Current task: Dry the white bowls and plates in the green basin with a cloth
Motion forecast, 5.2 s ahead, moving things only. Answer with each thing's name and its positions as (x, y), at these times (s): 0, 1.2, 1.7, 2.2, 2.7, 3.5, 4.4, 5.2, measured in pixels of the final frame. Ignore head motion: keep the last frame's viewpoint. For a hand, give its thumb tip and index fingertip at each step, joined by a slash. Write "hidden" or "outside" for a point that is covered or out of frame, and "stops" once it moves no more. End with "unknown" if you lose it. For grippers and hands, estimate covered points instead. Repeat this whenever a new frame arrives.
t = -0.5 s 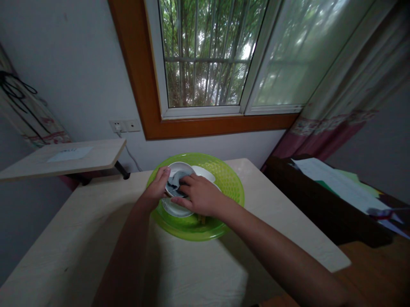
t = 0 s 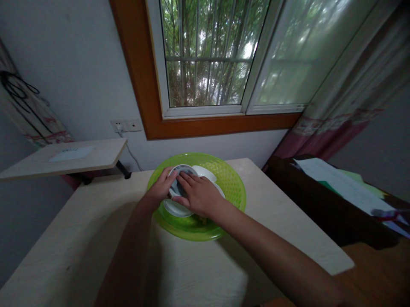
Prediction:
grey cloth: (181, 182) (178, 183) (183, 180) (181, 183) (174, 183) (177, 185) (185, 172) (192, 177)
right hand: (173, 198)/(178, 175) (175, 209)/(173, 196) (171, 205)/(178, 180) (176, 214)/(179, 193) (174, 204)/(174, 194) (179, 196)/(174, 180) (190, 175)/(189, 171) (190, 173)/(195, 177)

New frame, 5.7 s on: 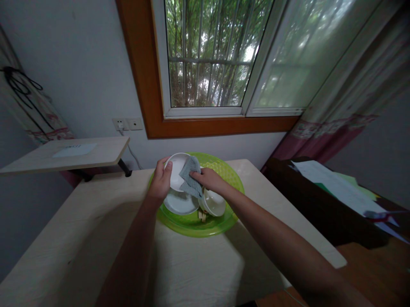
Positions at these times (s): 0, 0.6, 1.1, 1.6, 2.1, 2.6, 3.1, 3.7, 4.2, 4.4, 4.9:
white bowl with red and black print: (179, 172) (182, 185) (181, 180) (179, 175) (180, 178) (179, 176) stops
left hand: (170, 162)/(170, 159) (178, 178)/(178, 170) (174, 172)/(179, 167) (171, 165)/(173, 162) (170, 181)/(175, 169) (167, 176)/(172, 168) (170, 174)/(173, 164) (168, 178)/(173, 165) stops
right hand: (191, 173)/(194, 180) (192, 177)/(194, 175) (192, 173)/(194, 170) (193, 170)/(193, 172) (192, 176)/(188, 167) (192, 176)/(190, 164) (196, 172)/(193, 162) (194, 173)/(193, 157) (191, 176)/(185, 173) (190, 176)/(184, 172) (192, 170)/(193, 163)

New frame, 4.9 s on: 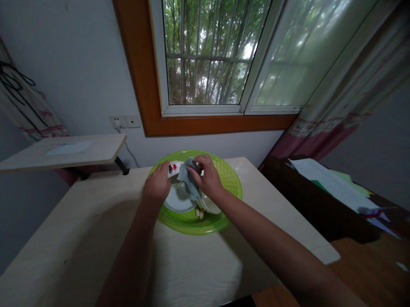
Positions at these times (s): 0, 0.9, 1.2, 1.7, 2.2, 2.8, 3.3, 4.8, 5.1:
right hand: (190, 168)/(191, 161) (186, 174)/(184, 169) (187, 174)/(184, 170) (189, 174)/(184, 170) (190, 174)/(185, 169) (189, 174)/(183, 170) (190, 174)/(185, 169) (191, 168)/(190, 160) (191, 169)/(189, 162)

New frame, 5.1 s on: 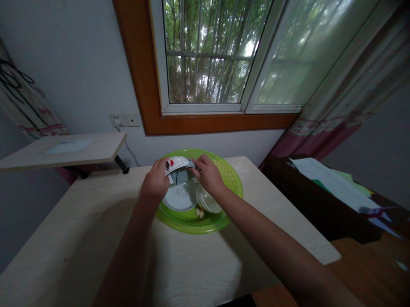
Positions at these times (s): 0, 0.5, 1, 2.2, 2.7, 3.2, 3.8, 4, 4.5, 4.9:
grey cloth: (183, 174) (183, 176) (186, 175) (189, 169) (194, 167) (196, 175) (196, 169) (191, 166) (196, 170) (196, 175)
left hand: (163, 174)/(170, 159) (167, 175)/(173, 159) (169, 175)/(176, 160) (165, 176)/(174, 161) (171, 177)/(179, 161) (171, 172)/(174, 158) (172, 174)/(175, 161) (172, 175)/(174, 161) (169, 168)/(172, 159) (173, 168)/(173, 160)
right hand: (191, 168)/(188, 161) (193, 170)/(190, 170) (195, 169)/(188, 160) (192, 171)/(189, 161) (197, 170)/(188, 158) (194, 164)/(191, 167) (196, 169)/(188, 160) (194, 170)/(187, 158) (194, 165)/(190, 165) (194, 165)/(190, 167)

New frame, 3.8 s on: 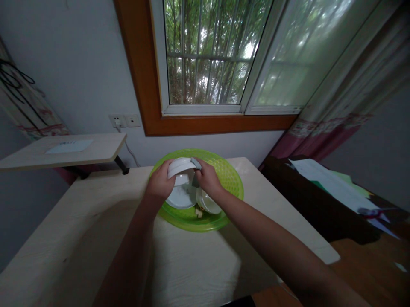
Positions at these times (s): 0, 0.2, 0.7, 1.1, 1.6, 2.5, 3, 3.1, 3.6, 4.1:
grey cloth: (196, 170) (191, 167) (196, 170) (196, 175) (189, 168) (195, 167) (186, 169) (188, 169) (196, 173) (190, 168)
left hand: (173, 174)/(175, 161) (172, 176)/(174, 162) (169, 168)/(173, 160) (174, 169)/(174, 160) (169, 176)/(172, 165) (174, 169)/(175, 167) (167, 177)/(171, 171) (167, 175)/(171, 170) (175, 170)/(172, 159) (170, 175)/(172, 167)

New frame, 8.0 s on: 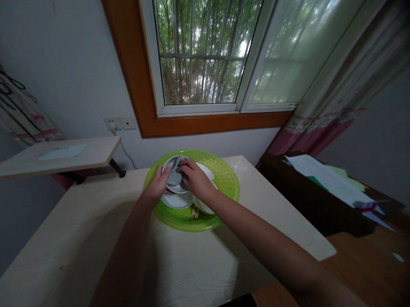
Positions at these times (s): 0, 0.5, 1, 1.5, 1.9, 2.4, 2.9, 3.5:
white bowl with red and black print: (176, 175) (173, 172) (174, 169) (171, 173) (173, 171) (170, 167) (179, 168) (171, 168)
grey cloth: (176, 173) (171, 174) (169, 178) (193, 165) (198, 158) (179, 168) (189, 163) (178, 162)
left hand: (170, 166)/(171, 166) (166, 163)/(166, 164) (163, 162)/(165, 164) (162, 169)/(162, 162) (160, 176)/(167, 158) (159, 178)/(167, 158) (164, 177)/(169, 157) (164, 177)/(166, 165)
right hand: (182, 175)/(177, 173) (168, 189)/(173, 173) (168, 201)/(165, 187) (205, 153)/(201, 164) (207, 152)/(201, 163) (179, 178)/(173, 161) (193, 172)/(184, 164) (181, 178)/(175, 158)

